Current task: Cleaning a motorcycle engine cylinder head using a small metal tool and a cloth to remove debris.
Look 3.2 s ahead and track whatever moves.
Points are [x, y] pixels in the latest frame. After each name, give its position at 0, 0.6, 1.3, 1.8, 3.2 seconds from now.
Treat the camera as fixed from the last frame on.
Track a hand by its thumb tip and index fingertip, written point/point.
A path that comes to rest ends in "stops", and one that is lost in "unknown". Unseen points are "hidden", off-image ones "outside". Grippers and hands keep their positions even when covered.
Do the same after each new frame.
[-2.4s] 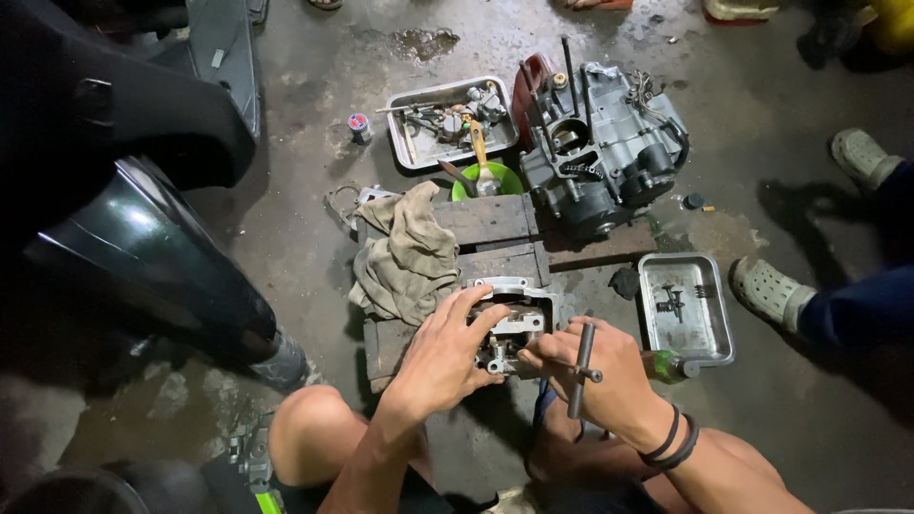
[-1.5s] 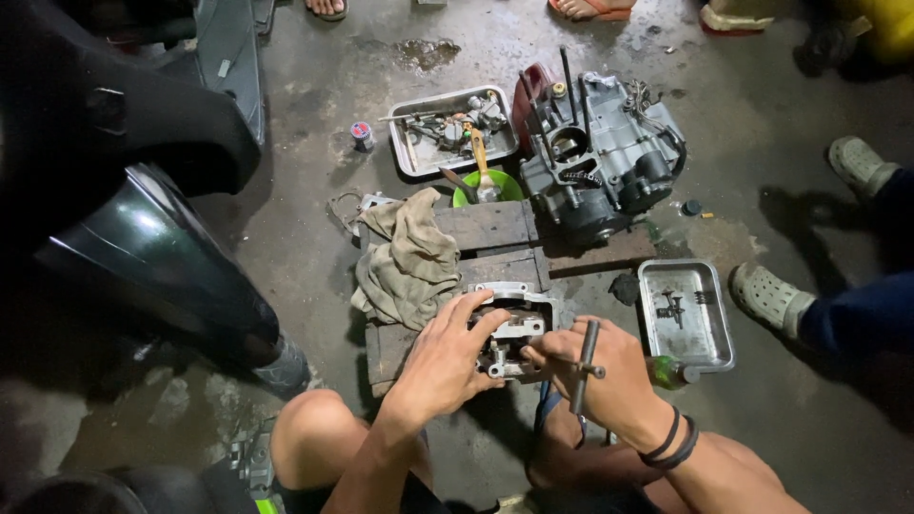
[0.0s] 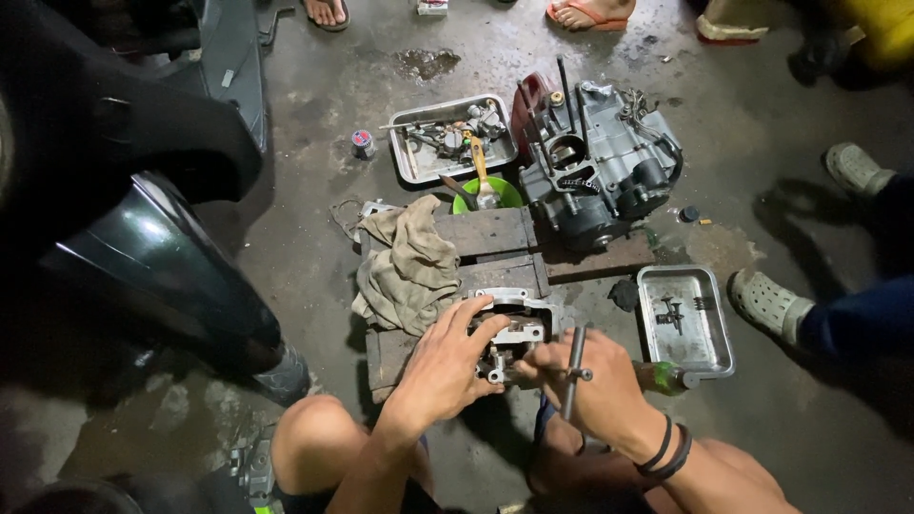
T-handle metal tool: [563, 370] [559, 375] [553, 394] [556, 390] [645, 365]
left hand: [499, 389]/[506, 322] [499, 390]/[506, 321] [500, 387]/[507, 322] [498, 389]/[506, 322] [490, 382]/[476, 282]
right hand: [520, 364]/[536, 374] [522, 368]/[534, 368] [520, 370]/[527, 378] [523, 364]/[541, 382] [585, 341]/[579, 336]

